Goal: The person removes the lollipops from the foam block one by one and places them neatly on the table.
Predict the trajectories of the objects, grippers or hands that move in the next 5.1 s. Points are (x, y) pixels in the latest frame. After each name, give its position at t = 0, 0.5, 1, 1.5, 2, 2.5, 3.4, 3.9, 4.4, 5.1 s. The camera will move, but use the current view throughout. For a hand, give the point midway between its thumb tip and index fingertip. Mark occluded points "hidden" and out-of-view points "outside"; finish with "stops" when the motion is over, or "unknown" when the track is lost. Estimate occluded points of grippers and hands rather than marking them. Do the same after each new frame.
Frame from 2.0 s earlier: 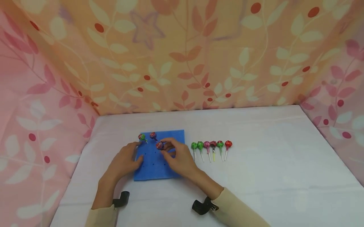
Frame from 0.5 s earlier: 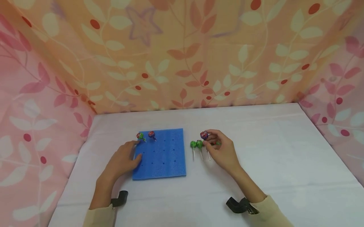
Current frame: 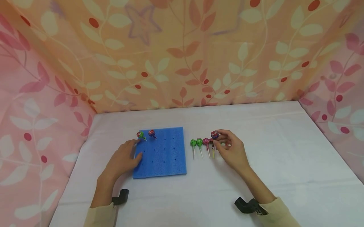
purple lollipop: (214, 136) (228, 137) (235, 140) (235, 141) stops
right hand: (214, 138) (228, 139) (235, 142) (236, 143) (234, 142) (237, 141) (211, 137) (189, 140) (175, 140) (158, 137)

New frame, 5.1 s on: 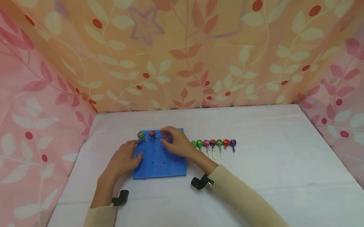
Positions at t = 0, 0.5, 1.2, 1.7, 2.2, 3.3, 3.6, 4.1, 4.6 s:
purple lollipop: (152, 134) (152, 134) (153, 134) (153, 134) (154, 130) (174, 140) (186, 141) (202, 141) (214, 140)
right hand: (159, 137) (151, 135) (151, 135) (151, 134) (152, 131) (173, 142) (184, 144) (201, 143) (214, 142)

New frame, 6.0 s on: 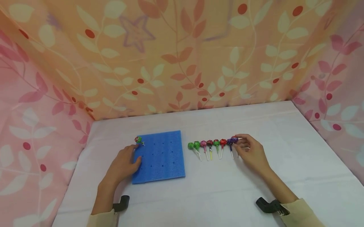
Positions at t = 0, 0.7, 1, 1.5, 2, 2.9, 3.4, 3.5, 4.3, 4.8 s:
right hand: (235, 142) (239, 143) (239, 142) (237, 136) (225, 138) (195, 146) (179, 147) (176, 147) (152, 144) (141, 142)

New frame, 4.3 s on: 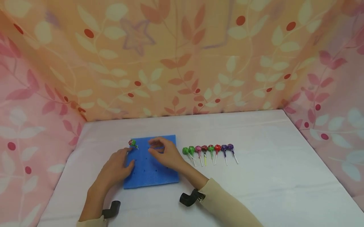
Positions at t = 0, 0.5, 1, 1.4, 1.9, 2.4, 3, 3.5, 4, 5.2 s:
green lollipop: (133, 143) (133, 143) (132, 144) (133, 144) (137, 141) (154, 141) (172, 144) (189, 144) (204, 144) (231, 142)
right hand: (147, 148) (135, 146) (132, 144) (131, 145) (135, 143) (151, 143) (170, 146) (187, 147) (203, 147) (231, 143)

